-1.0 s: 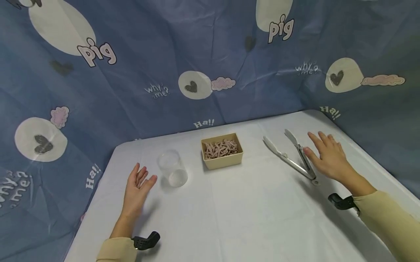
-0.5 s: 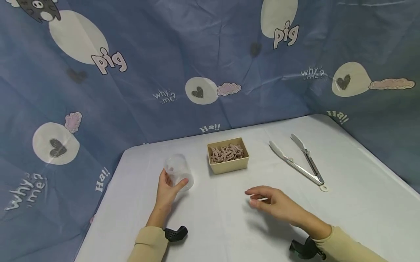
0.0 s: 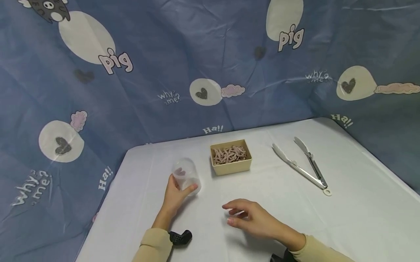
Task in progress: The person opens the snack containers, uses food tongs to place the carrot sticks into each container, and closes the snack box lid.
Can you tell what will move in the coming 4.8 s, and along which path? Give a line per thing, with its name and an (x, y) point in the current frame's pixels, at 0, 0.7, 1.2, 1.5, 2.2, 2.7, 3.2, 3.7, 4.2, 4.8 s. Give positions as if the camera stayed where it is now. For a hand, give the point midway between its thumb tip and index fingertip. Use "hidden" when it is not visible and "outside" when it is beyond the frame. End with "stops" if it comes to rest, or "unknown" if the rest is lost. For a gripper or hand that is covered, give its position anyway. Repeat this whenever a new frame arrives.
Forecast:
clear plastic jar: (187, 177) (220, 192) (223, 193) (222, 197) (224, 195) (222, 193) (222, 193) (222, 192) (222, 191) (210, 189)
clear round lid: (184, 167) (219, 182) (223, 183) (221, 185) (223, 183) (221, 183) (221, 183) (221, 183) (221, 182) (264, 188)
left hand: (185, 177) (216, 193) (221, 193) (221, 195) (223, 193) (221, 193) (221, 193) (221, 192) (221, 193) (208, 190)
right hand: (220, 214) (215, 185) (216, 183) (223, 177) (223, 178) (221, 179) (219, 180) (217, 181) (218, 180) (260, 181)

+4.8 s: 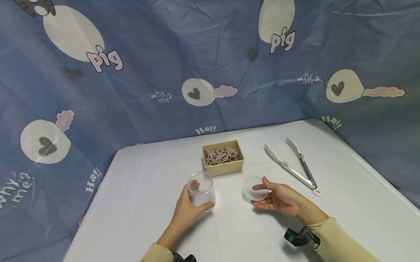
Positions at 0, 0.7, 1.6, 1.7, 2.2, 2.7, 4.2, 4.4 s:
clear plastic jar: (201, 190) (195, 189) (189, 186) (190, 185) stops
clear round lid: (255, 188) (259, 198) stops
metal food tongs: (293, 166) (291, 164) (287, 155) (284, 148) (246, 151) (237, 151) (241, 149) (242, 147)
left hand: (199, 191) (193, 190) (187, 188) (187, 188) stops
right hand: (251, 182) (292, 163) (287, 151) (285, 146) (247, 148) (236, 149) (240, 147) (241, 145)

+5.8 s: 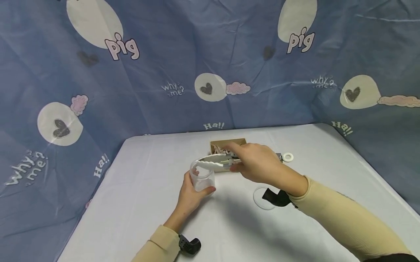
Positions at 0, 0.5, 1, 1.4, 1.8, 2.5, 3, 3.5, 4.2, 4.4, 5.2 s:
metal food tongs: (229, 161) (226, 162) (237, 147) (243, 148) (239, 150) (234, 149) (243, 147) (248, 145) (249, 144) (247, 144) (225, 154)
bunch of pinkish snack sticks: hidden hidden hidden hidden hidden hidden (217, 143) (222, 136) (224, 130) (220, 128) (194, 138)
right hand: (223, 160) (220, 162) (232, 145) (241, 144) (236, 143) (235, 152) (244, 149) (248, 147) (250, 148) (247, 148) (226, 159)

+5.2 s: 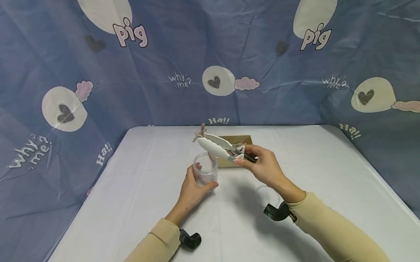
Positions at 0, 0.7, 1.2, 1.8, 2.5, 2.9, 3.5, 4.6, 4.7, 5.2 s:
metal food tongs: (232, 151) (234, 161) (235, 162) (234, 164) (235, 166) (237, 165) (239, 159) (247, 145) stops
bunch of pinkish snack sticks: (200, 133) (203, 144) (204, 145) (203, 150) (203, 154) (203, 156) (206, 177) stops
right hand: (232, 156) (236, 165) (237, 166) (235, 168) (237, 170) (239, 168) (243, 160) (248, 142) (250, 145) (251, 145)

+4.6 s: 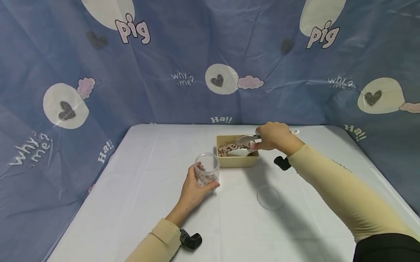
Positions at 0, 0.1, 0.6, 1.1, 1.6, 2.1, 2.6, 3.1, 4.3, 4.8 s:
metal food tongs: (250, 145) (250, 145) (250, 145) (252, 148) (253, 147) (256, 146) (257, 149) (254, 148) (259, 140) (253, 140)
bunch of pinkish snack sticks: hidden hidden hidden hidden hidden hidden hidden hidden (230, 129) (220, 128)
right hand: (251, 142) (253, 146) (254, 145) (256, 152) (260, 149) (261, 150) (262, 151) (260, 151) (265, 141) (260, 142)

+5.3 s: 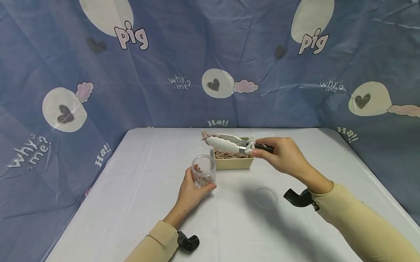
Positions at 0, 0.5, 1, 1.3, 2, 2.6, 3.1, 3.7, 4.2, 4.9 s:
metal food tongs: (241, 146) (235, 154) (233, 160) (232, 162) (235, 155) (252, 147) (243, 148) (244, 144) (243, 148) (246, 145)
bunch of pinkish snack sticks: (205, 137) (198, 146) (196, 155) (197, 158) (205, 179) stops
right hand: (248, 148) (242, 155) (238, 159) (236, 161) (241, 153) (256, 150) (248, 150) (248, 146) (247, 150) (249, 146)

